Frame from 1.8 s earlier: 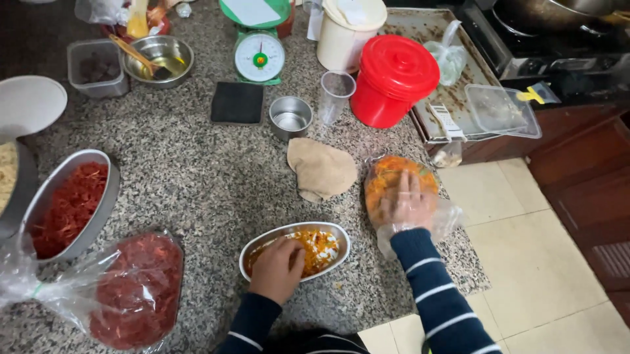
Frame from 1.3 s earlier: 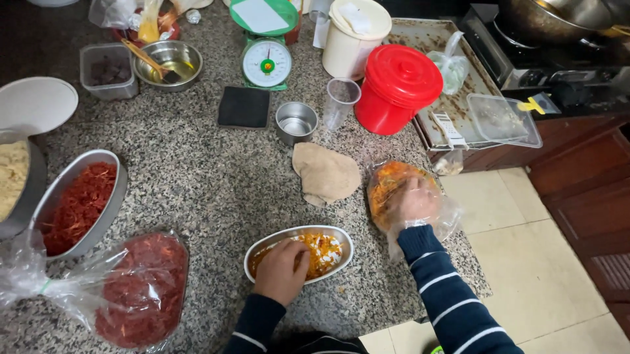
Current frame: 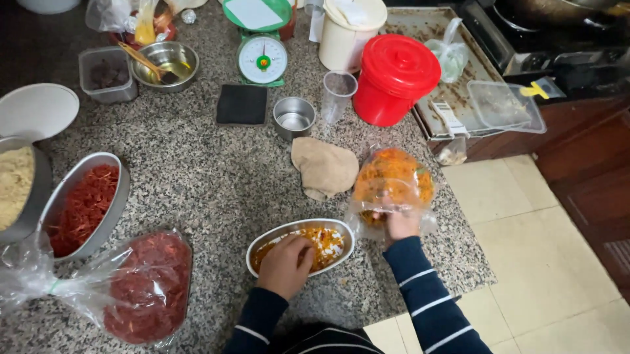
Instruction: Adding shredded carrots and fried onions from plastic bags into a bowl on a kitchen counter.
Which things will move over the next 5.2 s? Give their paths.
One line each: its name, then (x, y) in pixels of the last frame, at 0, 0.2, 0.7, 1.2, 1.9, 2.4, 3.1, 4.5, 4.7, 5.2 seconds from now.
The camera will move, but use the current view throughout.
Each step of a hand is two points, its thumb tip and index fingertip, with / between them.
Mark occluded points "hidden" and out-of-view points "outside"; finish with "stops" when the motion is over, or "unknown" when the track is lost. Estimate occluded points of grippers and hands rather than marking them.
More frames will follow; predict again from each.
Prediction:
handful of orange shredded carrots: (374, 215) (372, 218) (319, 238) (311, 245) (322, 241) (331, 243) (320, 241) (323, 243) (331, 241) (321, 247)
left hand: (311, 250)/(311, 252) (309, 247)/(310, 246) (305, 243)/(306, 230) (297, 246)/(302, 233) (309, 248)/(309, 241) (296, 200)/(296, 199) (310, 248)/(307, 237) (288, 237)/(294, 233) (284, 236)/(286, 230) (305, 245)/(306, 241)
right hand: (384, 194)/(387, 195) (378, 214)/(378, 214) (322, 229)/(314, 231) (315, 236)/(310, 232) (309, 243)/(310, 238) (332, 231)/(323, 228) (323, 223)/(319, 226) (310, 242)/(307, 242) (320, 245)/(314, 239) (306, 247)/(306, 244)

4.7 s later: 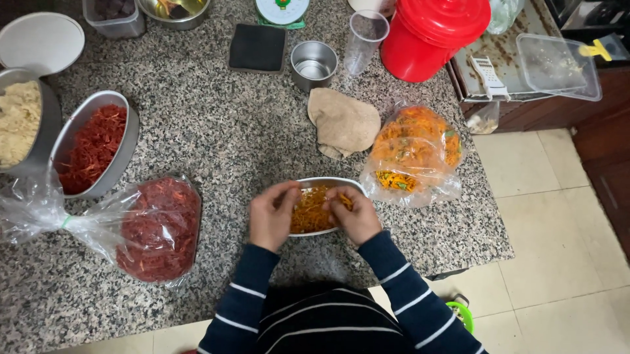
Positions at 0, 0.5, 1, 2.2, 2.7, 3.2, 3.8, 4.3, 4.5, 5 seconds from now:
handful of orange shredded carrots: (343, 201) (332, 205) (331, 206) (332, 207) (349, 202) (330, 210) (331, 208) (331, 207) (335, 209) (330, 208)
left hand: (294, 191)/(296, 185) (316, 202)/(317, 198) (314, 204)/(312, 205) (315, 209)/(315, 210) (296, 198)/(298, 196) (308, 202)/(307, 200) (310, 199)/(310, 202) (320, 206)/(311, 221) (298, 206)/(295, 209) (331, 206)/(329, 195)
right hand: (331, 203)/(325, 197) (317, 204)/(316, 201) (314, 210)/(315, 204) (320, 210)/(323, 205) (337, 197)/(332, 197) (317, 214)/(315, 208) (319, 208)/(316, 207) (323, 207)/(329, 205) (318, 211)/(322, 207) (336, 192)/(330, 180)

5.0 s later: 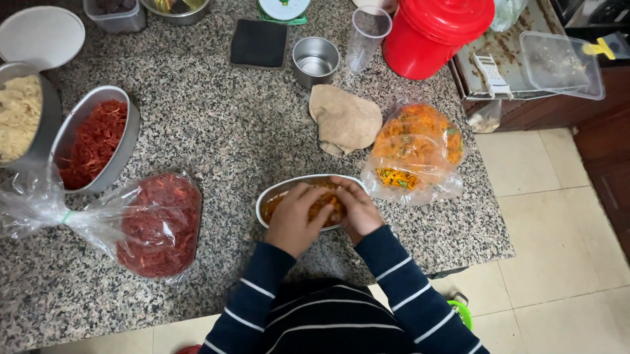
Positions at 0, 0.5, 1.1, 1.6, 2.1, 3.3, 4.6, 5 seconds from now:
handful of orange shredded carrots: (332, 205) (333, 201) (335, 200) (341, 203) (340, 202) (354, 197) (337, 205) (333, 202)
left hand: (333, 202)/(330, 191) (314, 196)/(317, 193) (313, 197)/(314, 193) (304, 187)/(307, 190) (314, 195)/(314, 192) (288, 196)/(287, 193) (295, 196)/(292, 197) (301, 194)/(300, 195)
right hand: (338, 189)/(331, 177) (324, 200)/(320, 187) (324, 194)/(322, 189) (325, 202)/(323, 204) (323, 198)/(322, 199) (337, 191)/(334, 189) (324, 202)/(326, 204) (316, 201)/(322, 197)

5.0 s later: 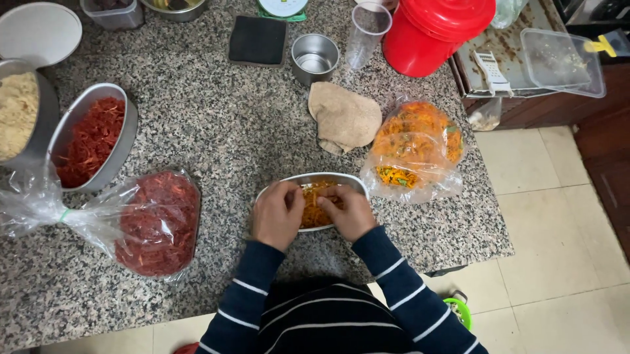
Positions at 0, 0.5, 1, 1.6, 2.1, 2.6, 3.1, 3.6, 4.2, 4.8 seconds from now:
handful of orange shredded carrots: (332, 201) (337, 203) (340, 199) (347, 197) (341, 198) (334, 193) (328, 198) (325, 201) (334, 199) (336, 204)
left hand: (300, 192)/(298, 194) (289, 192)/(288, 194) (304, 205)/(300, 204) (286, 196)/(286, 198) (317, 212)/(316, 196) (310, 198)/(307, 186) (317, 201)/(315, 199) (314, 196)/(314, 194) (309, 189)/(307, 192) (302, 190)/(302, 191)
right hand: (315, 199)/(320, 195) (321, 204)/(323, 201) (323, 198)/(323, 199) (336, 195)/(335, 195) (330, 195)/(331, 193) (340, 180)/(328, 173) (332, 186)/(320, 177) (328, 193)/(317, 182) (326, 189)/(321, 189) (324, 195)/(323, 199)

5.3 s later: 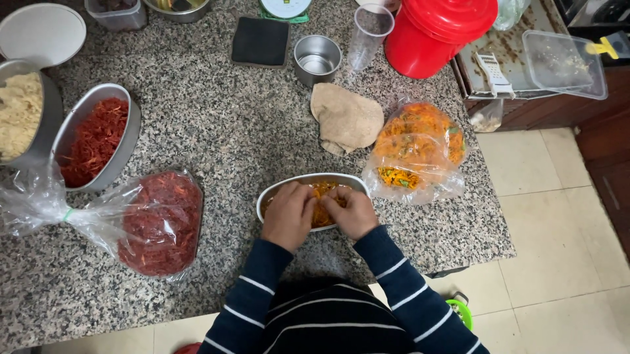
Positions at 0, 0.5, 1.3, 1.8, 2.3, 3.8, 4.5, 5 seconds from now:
handful of orange shredded carrots: (333, 199) (330, 199) (347, 197) (333, 201) (353, 195) stops
left hand: (316, 198)/(314, 200) (315, 203)/(311, 203) (312, 206)/(305, 206) (314, 197)/(314, 197) (300, 193)/(300, 189) (304, 199)/(301, 199) (317, 219)/(314, 225) (324, 221)/(311, 234)
right hand: (321, 199)/(324, 201) (325, 197)/(321, 195) (332, 190)/(330, 191) (319, 198)/(320, 192) (335, 189)/(333, 188) (342, 188)/(341, 190) (335, 187)/(338, 190) (339, 186)/(335, 189)

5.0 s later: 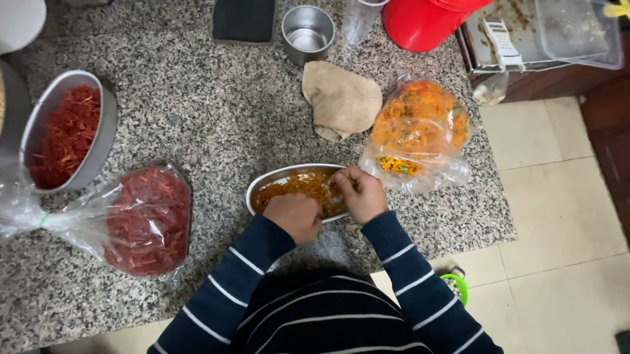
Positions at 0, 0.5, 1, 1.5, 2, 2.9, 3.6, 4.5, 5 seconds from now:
handful of orange shredded carrots: (350, 183) (351, 184) (331, 195) (339, 192) (335, 192) (331, 196) (342, 193) (348, 183) (362, 181)
left hand: (319, 215)/(307, 228) (319, 224)/(322, 218) (310, 195)/(313, 190) (311, 194)/(317, 187) (313, 189)/(314, 190) (312, 192)/(313, 193) (303, 188)/(307, 187) (316, 194)/(312, 193) (363, 238)/(357, 249)
right hand: (334, 175)/(331, 179) (336, 175)/(330, 179) (314, 200)/(314, 191) (324, 190)/(321, 191) (316, 193)/(319, 189) (315, 196)/(318, 187) (327, 187)/(328, 185) (353, 164)/(337, 173) (364, 162)/(346, 166)

